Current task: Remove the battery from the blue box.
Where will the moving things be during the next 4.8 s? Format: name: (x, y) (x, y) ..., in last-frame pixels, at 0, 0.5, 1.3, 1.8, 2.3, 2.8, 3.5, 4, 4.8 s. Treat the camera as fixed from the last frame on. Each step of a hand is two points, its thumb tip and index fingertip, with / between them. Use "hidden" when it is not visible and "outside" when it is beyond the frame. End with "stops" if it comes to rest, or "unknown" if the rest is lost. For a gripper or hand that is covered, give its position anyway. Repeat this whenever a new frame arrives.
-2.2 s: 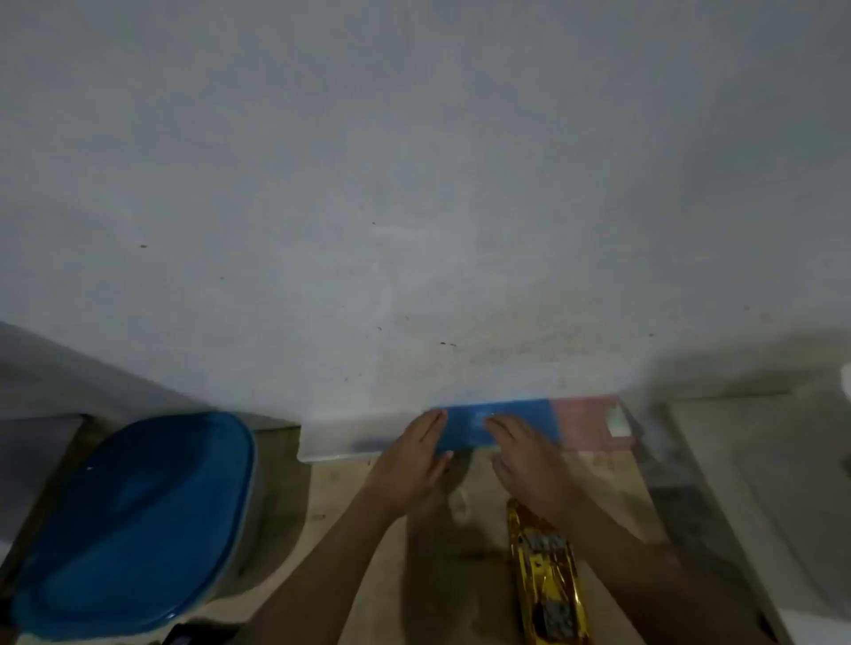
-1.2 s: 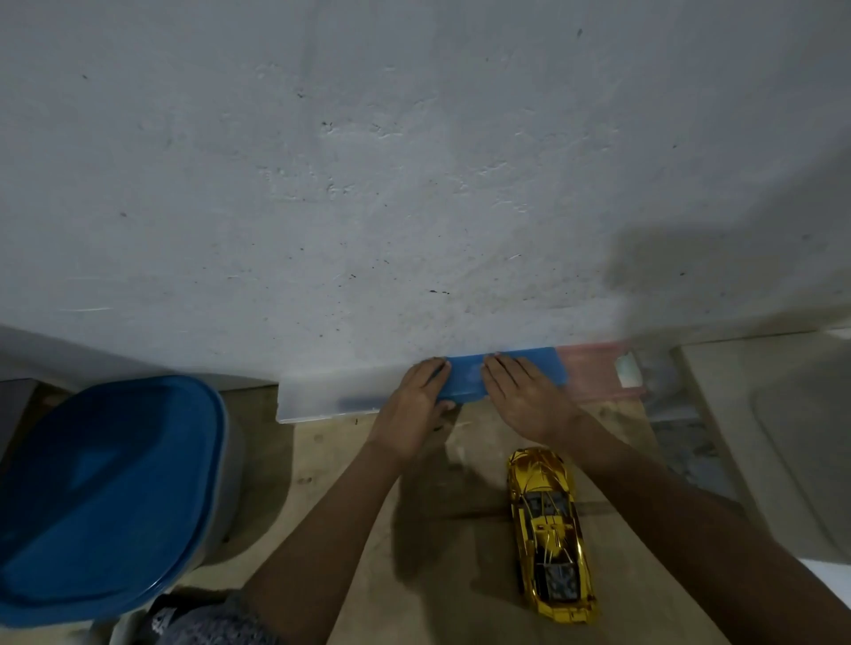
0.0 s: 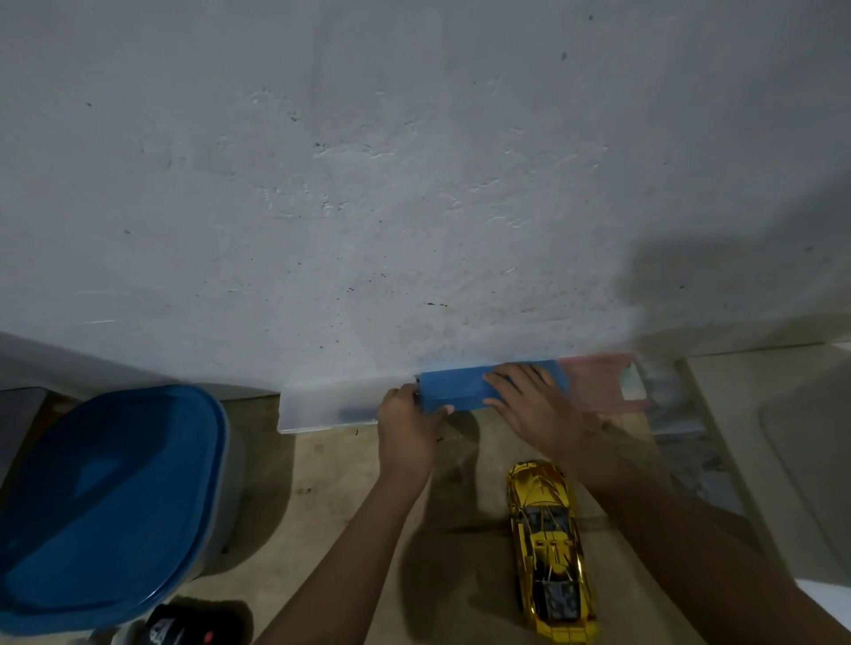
bunch of blue batteries: hidden (488, 391) (488, 391) (488, 391) (474, 395) (472, 394) (456, 408) (452, 411) (469, 441)
left hand: (450, 403)/(429, 388) (450, 413)/(432, 398) (466, 413)/(431, 364) (461, 428)/(443, 361) (457, 423)/(446, 360) (453, 416)/(446, 354) (450, 417)/(448, 356) (451, 417)/(447, 357) (441, 424)/(443, 359)
right hand: (487, 394)/(493, 377) (494, 379)/(491, 365) (529, 373)/(523, 365) (505, 401)/(501, 388) (491, 403)/(478, 378) (493, 399)/(488, 402) (458, 410)/(461, 396) (455, 409)/(457, 403) (475, 448)/(472, 432)

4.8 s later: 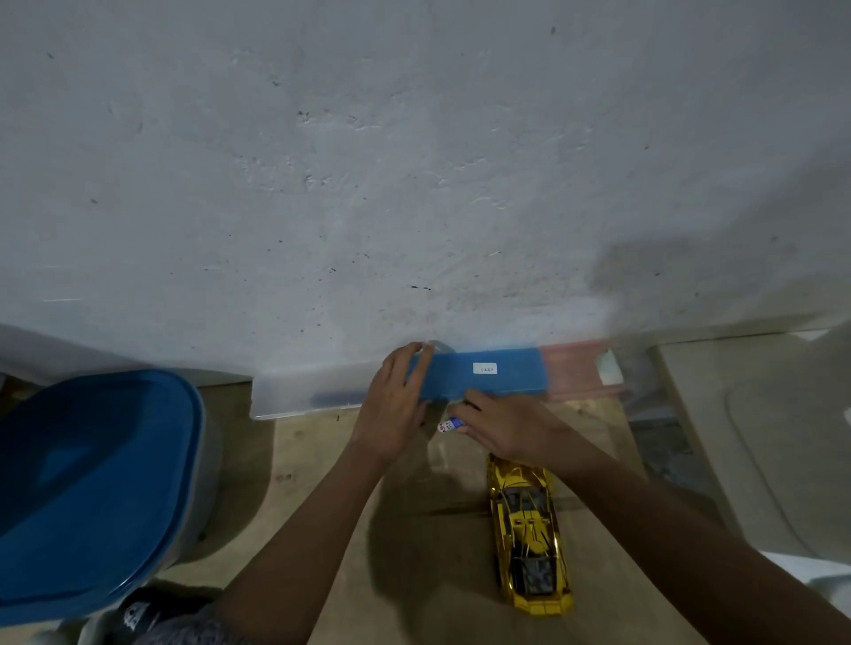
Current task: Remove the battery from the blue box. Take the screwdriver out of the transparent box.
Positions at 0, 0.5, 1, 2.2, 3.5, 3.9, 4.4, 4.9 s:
black-handled screwdriver: hidden hidden hidden hidden hidden (273, 389) (273, 389) (295, 405)
left hand: (425, 409)/(427, 344) (415, 413)/(431, 370) (423, 392)/(436, 351) (298, 417)/(254, 382) (295, 411)/(261, 389) (300, 420)/(262, 393) (283, 403)/(258, 382) (275, 428)/(256, 400)
right hand: (458, 432)/(455, 416) (481, 412)/(465, 388) (482, 384)/(475, 369) (355, 430)/(347, 392) (329, 407)/(334, 372) (305, 368)/(325, 361) (327, 354)/(335, 360) (334, 401)/(323, 388)

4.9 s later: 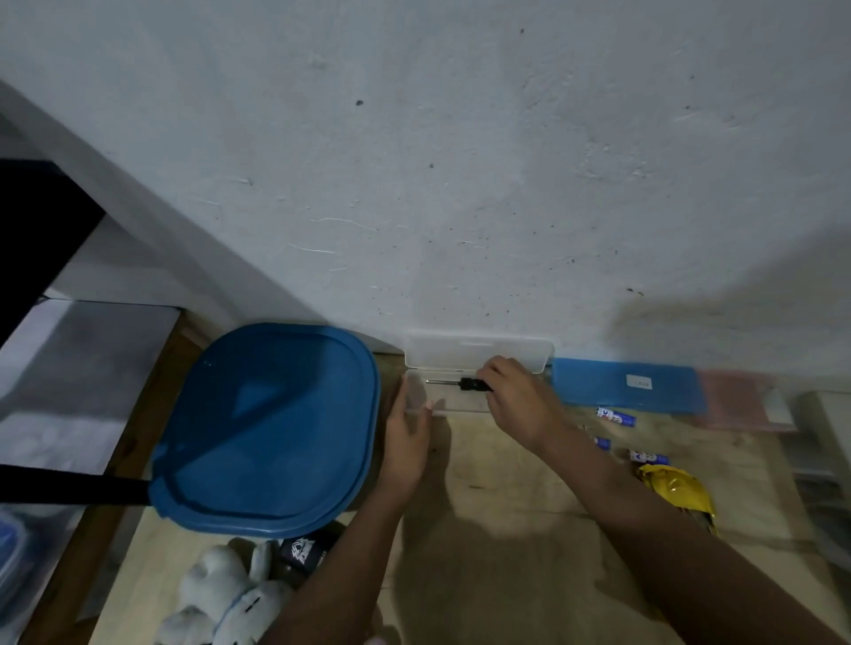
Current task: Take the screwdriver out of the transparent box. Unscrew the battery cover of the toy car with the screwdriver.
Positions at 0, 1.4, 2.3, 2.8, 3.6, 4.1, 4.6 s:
transparent plastic case: (476, 374) (544, 463) stops
black-handled screwdriver: (471, 384) (779, 501) (799, 608) stops
gold toy car: (678, 499) (678, 499) (676, 536) (667, 497) (685, 521) (712, 519) (707, 519)
left hand: (433, 402)/(410, 373) (599, 429)/(574, 388) (725, 570)/(673, 481) (686, 532)/(683, 465) (794, 628)/(687, 459) (732, 613)/(728, 450) (727, 610)/(699, 443)
right hand: (490, 387)/(477, 373) (746, 491)/(762, 509) (795, 579)/(789, 579) (701, 466)/(669, 437) (728, 464)/(700, 418) (727, 444)/(705, 417) (713, 439)/(704, 412)

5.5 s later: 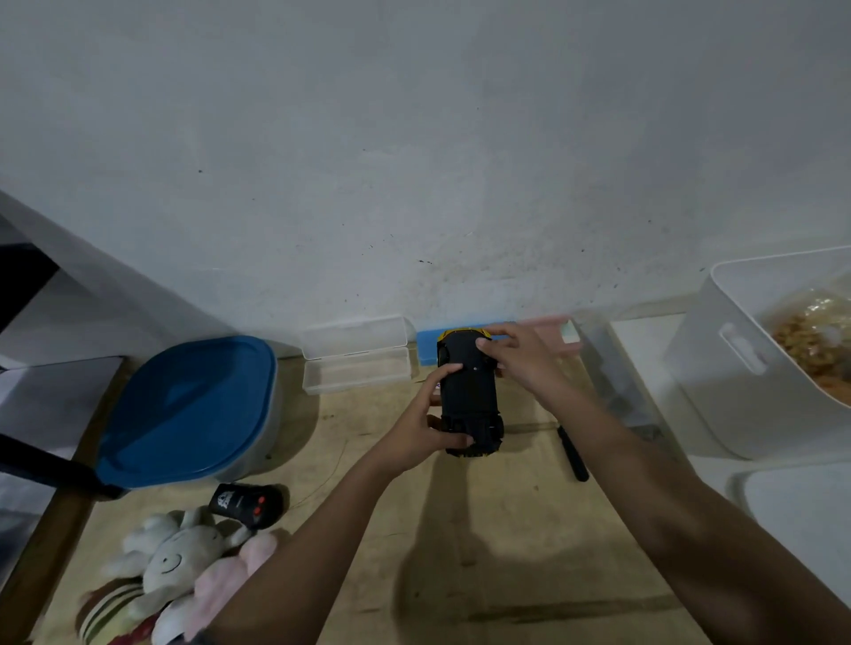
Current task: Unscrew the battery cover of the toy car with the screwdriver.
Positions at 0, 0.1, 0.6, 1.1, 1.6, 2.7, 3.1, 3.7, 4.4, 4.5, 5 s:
black-handled screwdriver: (568, 446) (568, 446) (560, 414) (446, 268) (432, 267) (412, 275) (405, 275) (399, 272) stops
gold toy car: (468, 391) (459, 391) (444, 369) (392, 300) (382, 295) (386, 311) (385, 305) (379, 299) (377, 303) stops
left hand: (471, 441)/(463, 369) (462, 442)/(455, 372) (451, 416)/(440, 350) (406, 349)/(388, 284) (397, 339)/(376, 278) (396, 352)/(383, 294) (395, 347)/(382, 288) (397, 339)/(376, 281) (390, 349)/(372, 285) (392, 350)/(372, 287) (401, 352)/(376, 289)
right hand: (474, 339)/(479, 333) (506, 345)/(501, 344) (563, 423)/(568, 421) (447, 278)/(445, 264) (436, 276)/(432, 265) (413, 275)/(415, 274) (420, 285)/(408, 276) (413, 263)/(417, 267) (400, 257)/(417, 264) (408, 271)/(410, 270) (404, 272)/(402, 265)

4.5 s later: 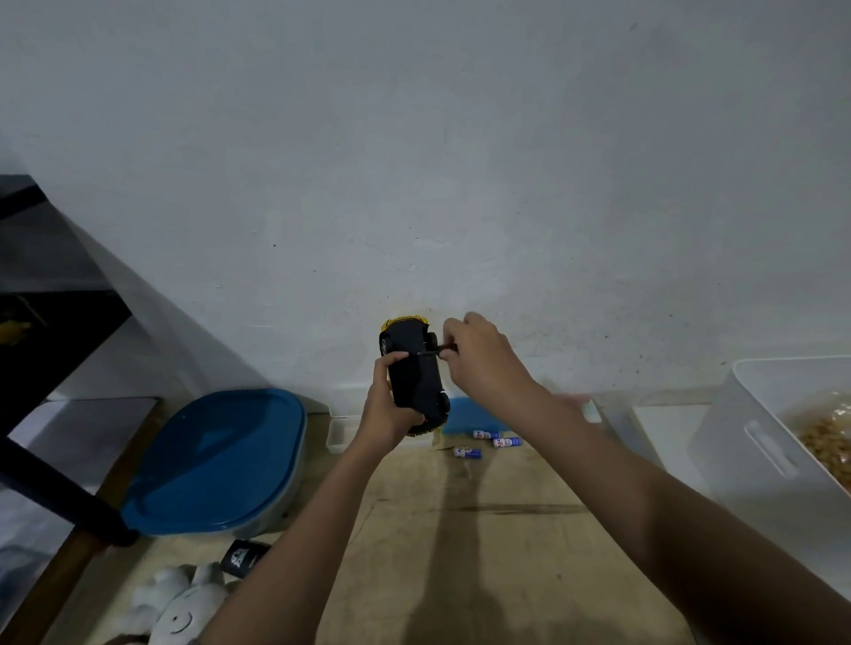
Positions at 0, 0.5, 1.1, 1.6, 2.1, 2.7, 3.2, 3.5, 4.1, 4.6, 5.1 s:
black-handled screwdriver: (444, 348) (443, 350) (437, 364) (425, 374) (411, 384) (474, 376) (607, 500) (598, 516) stops
gold toy car: (414, 374) (418, 377) (418, 389) (412, 391) (406, 394) (406, 405) (445, 444) (458, 457) (446, 442) (434, 432) (436, 433)
black battery cover: (416, 375) (416, 375) (416, 375) (416, 375) (416, 375) (416, 375) (416, 375) (416, 375) (416, 375) (429, 437) (437, 434)
left hand: (424, 420)/(410, 357) (432, 422)/(413, 360) (429, 433)/(413, 371) (422, 434)/(406, 371) (418, 437)/(401, 374) (416, 450)/(399, 385) (453, 491)/(441, 427) (463, 505)/(453, 440) (449, 489)/(438, 429) (442, 479)/(427, 415) (442, 480)/(429, 415)
right hand: (446, 347)/(448, 346) (444, 348)/(442, 341) (451, 358)/(444, 353) (429, 352)/(436, 343) (454, 369)/(424, 359) (490, 356)/(483, 348) (599, 499)/(606, 497) (597, 538)/(599, 529) (470, 434)/(467, 431) (452, 416)/(452, 420) (456, 414)/(457, 419)

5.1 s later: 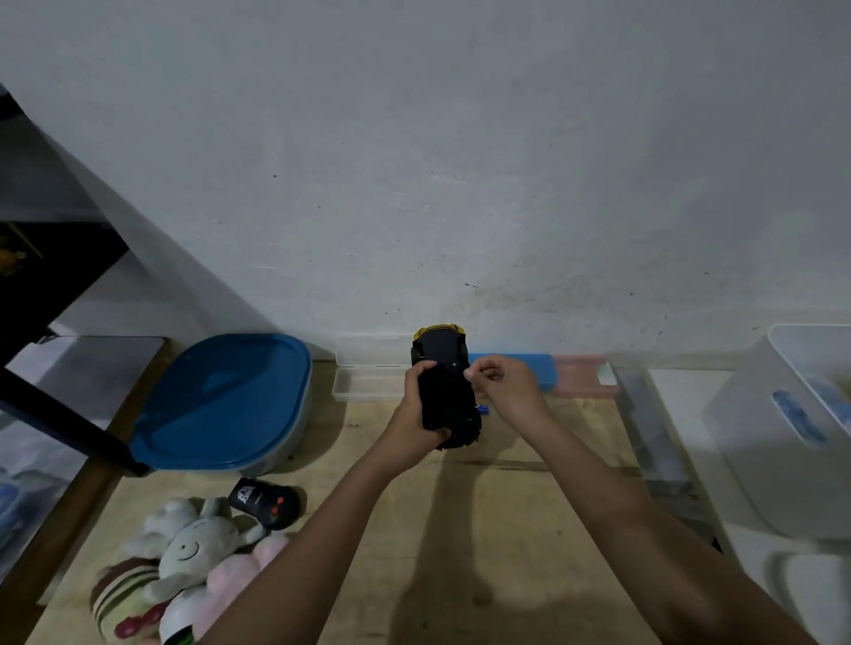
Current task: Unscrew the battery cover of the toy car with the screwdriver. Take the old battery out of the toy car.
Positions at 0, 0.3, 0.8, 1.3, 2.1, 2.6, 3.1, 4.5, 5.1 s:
gold toy car: (444, 386) (445, 387) (449, 383) (457, 386) (486, 358) (494, 352) (500, 339) (502, 324) (500, 326)
black battery cover: (448, 386) (458, 381) (537, 433) (539, 475) stops
left hand: (448, 432)/(438, 367) (448, 432)/(438, 367) (454, 430)/(437, 353) (467, 432)/(441, 352) (498, 407)/(478, 320) (509, 402)/(491, 317) (509, 389)/(496, 304) (520, 377)/(484, 289) (514, 375)/(487, 291)
right hand: (466, 367)/(467, 372) (476, 364)/(477, 369) (557, 428)/(556, 437) (552, 471)/(559, 474) (513, 347)/(503, 352) (513, 341)/(502, 344) (528, 334)/(513, 338) (526, 315)/(521, 312) (530, 316)/(517, 316)

